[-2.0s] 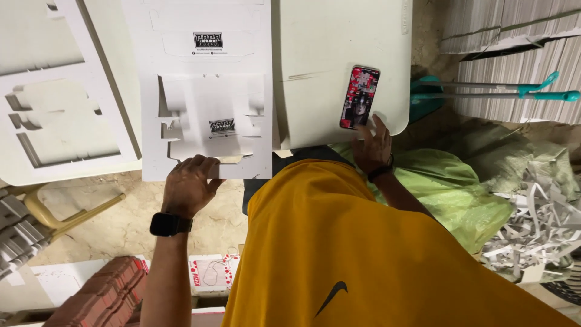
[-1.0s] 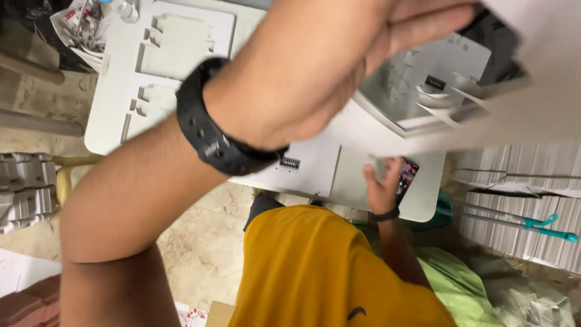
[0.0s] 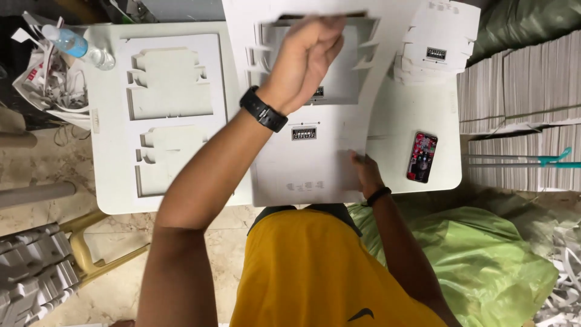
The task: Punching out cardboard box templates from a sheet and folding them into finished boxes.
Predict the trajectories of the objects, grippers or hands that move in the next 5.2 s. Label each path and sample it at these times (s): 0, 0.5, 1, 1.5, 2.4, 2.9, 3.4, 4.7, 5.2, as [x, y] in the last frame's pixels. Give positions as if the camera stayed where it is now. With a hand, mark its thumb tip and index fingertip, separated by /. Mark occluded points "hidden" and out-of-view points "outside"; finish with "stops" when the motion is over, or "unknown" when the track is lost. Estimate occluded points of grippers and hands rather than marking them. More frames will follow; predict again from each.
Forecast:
stack of white die-cut cardboard sheets: [313, 104] [308, 116] [304, 115] [307, 116] [305, 119] stops
left hand: [337, 30]/[305, 42] [278, 99]/[280, 89] [269, 214]/[248, 173] [263, 206]/[257, 185] [269, 173]/[261, 170] [266, 174]/[259, 172] [267, 176]/[260, 180] [262, 198]/[276, 194] [268, 197]/[282, 197]
right hand: [352, 152]/[350, 152] [344, 156]/[348, 163] [335, 196]/[360, 176] [343, 206]/[352, 184] [296, 183]/[298, 182] [266, 181]/[275, 187] [261, 178]/[273, 182] [291, 191]/[304, 193] [288, 191]/[302, 192]

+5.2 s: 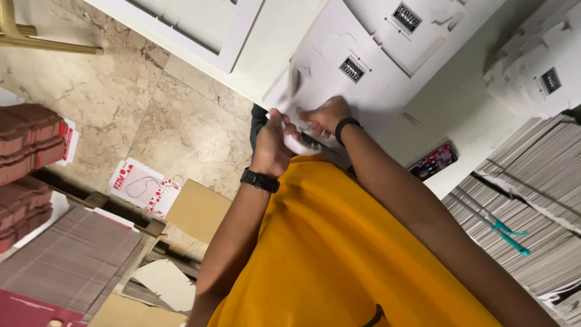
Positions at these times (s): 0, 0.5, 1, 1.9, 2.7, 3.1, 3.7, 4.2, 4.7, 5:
stack of white die-cut cardboard sheets: [374, 45] [365, 49] [352, 56] [362, 50] [357, 60] [354, 59] [358, 58] [356, 61] [364, 58] [356, 60]
left hand: [272, 110]/[286, 120] [273, 99]/[262, 83] [306, 111]/[315, 74] [327, 150]/[370, 109] [306, 44]/[299, 26] [300, 44]/[293, 30] [297, 46]/[293, 39] [311, 68]/[314, 45] [307, 58]/[301, 29] [298, 48]/[295, 34]
right hand: [297, 117]/[309, 128] [370, 132]/[366, 141] [344, 164]/[324, 163] [347, 161]/[325, 172] [338, 100]/[334, 107] [312, 51]/[308, 70] [309, 46]/[307, 63] [316, 56]/[312, 68] [313, 55]/[309, 66] [307, 53]/[305, 68]

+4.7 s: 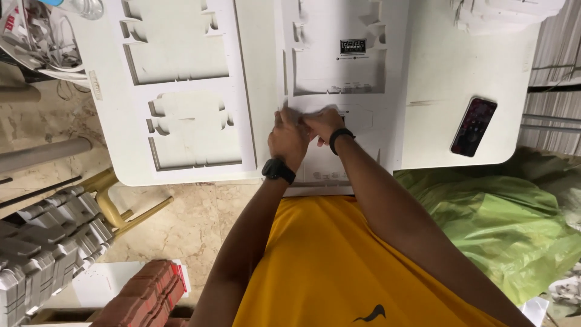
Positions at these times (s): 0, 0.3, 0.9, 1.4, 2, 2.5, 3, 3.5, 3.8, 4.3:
left hand: [300, 125]/[283, 111] [291, 120]/[283, 112] [297, 120]/[283, 112] [292, 108]/[292, 113] [313, 112]/[293, 102] [300, 109]/[292, 107] [299, 104]/[290, 112] [301, 105]/[292, 100] [296, 108]/[278, 98] [298, 109]/[290, 108]

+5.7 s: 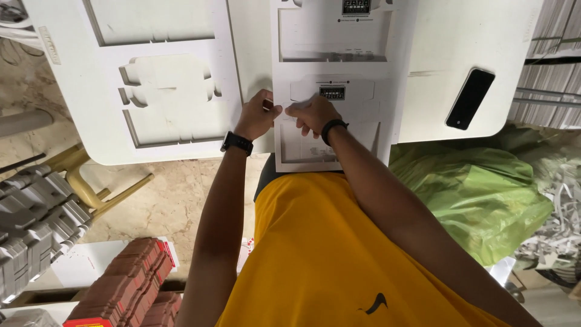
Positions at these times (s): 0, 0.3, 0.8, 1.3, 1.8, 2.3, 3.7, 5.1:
left hand: [280, 107]/[274, 104] [278, 108]/[272, 106] [284, 118]/[276, 106] [285, 117]/[274, 104] [283, 131]/[269, 122] [291, 129]/[282, 119] [283, 129]/[269, 118] [372, 94]/[331, 50]
right hand: [285, 111]/[295, 126] [285, 109]/[295, 124] [292, 109]/[295, 120] [291, 111]/[294, 119] [288, 113]/[294, 122] [294, 108]/[296, 121] [314, 126]/[324, 129] [385, 91]/[400, 96]

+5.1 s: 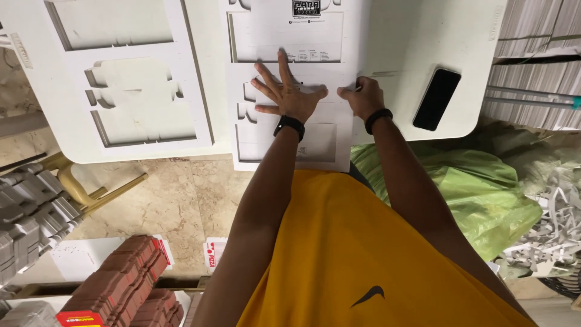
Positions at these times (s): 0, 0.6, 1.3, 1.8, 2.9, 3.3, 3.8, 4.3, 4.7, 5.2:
left hand: [326, 94]/[279, 50] [323, 96]/[272, 50] [328, 92]/[270, 51] [319, 98]/[268, 53] [332, 109]/[287, 59] [333, 109]/[284, 58] [336, 101]/[281, 57] [334, 100]/[282, 57] [330, 100]/[281, 54] [324, 102]/[280, 54]
right hand: [338, 90]/[353, 95] [337, 86]/[347, 91] [329, 81]/[348, 96] [322, 92]/[344, 104] [342, 111]/[349, 110] [341, 115]/[350, 114] [338, 115]/[349, 114] [321, 119]/[342, 129] [323, 123]/[338, 134] [323, 126]/[338, 137]

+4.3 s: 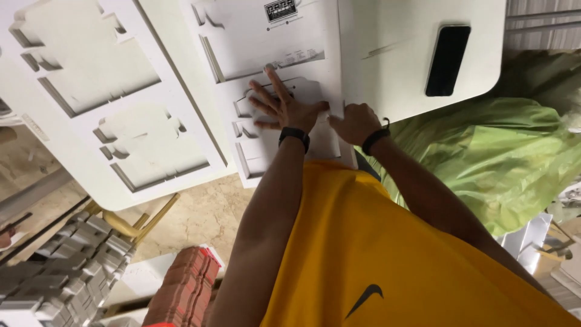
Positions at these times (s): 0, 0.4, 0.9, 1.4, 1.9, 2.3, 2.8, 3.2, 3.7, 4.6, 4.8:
stack of white die-cut cardboard sheets: [274, 74] [272, 72] [270, 66] [271, 64] [270, 67] [273, 66] [273, 64] [273, 65] [277, 66] [266, 65] [271, 65]
left hand: [330, 94]/[265, 66] [326, 95]/[264, 63] [320, 97]/[262, 64] [326, 99]/[263, 64] [322, 105]/[267, 64] [328, 98]/[268, 62] [312, 92]/[268, 62] [318, 90]/[268, 63] [317, 85]/[267, 62] [236, 104]/[218, 63] [229, 100]/[219, 72]
right hand: [322, 116]/[347, 118] [325, 118]/[343, 124] [326, 121]/[345, 126] [326, 113]/[328, 109] [324, 117]/[345, 124] [334, 88]/[331, 109] [330, 90]/[348, 93] [328, 77]/[332, 90] [330, 65]/[328, 77] [313, 72]/[317, 83] [330, 68]/[325, 81]

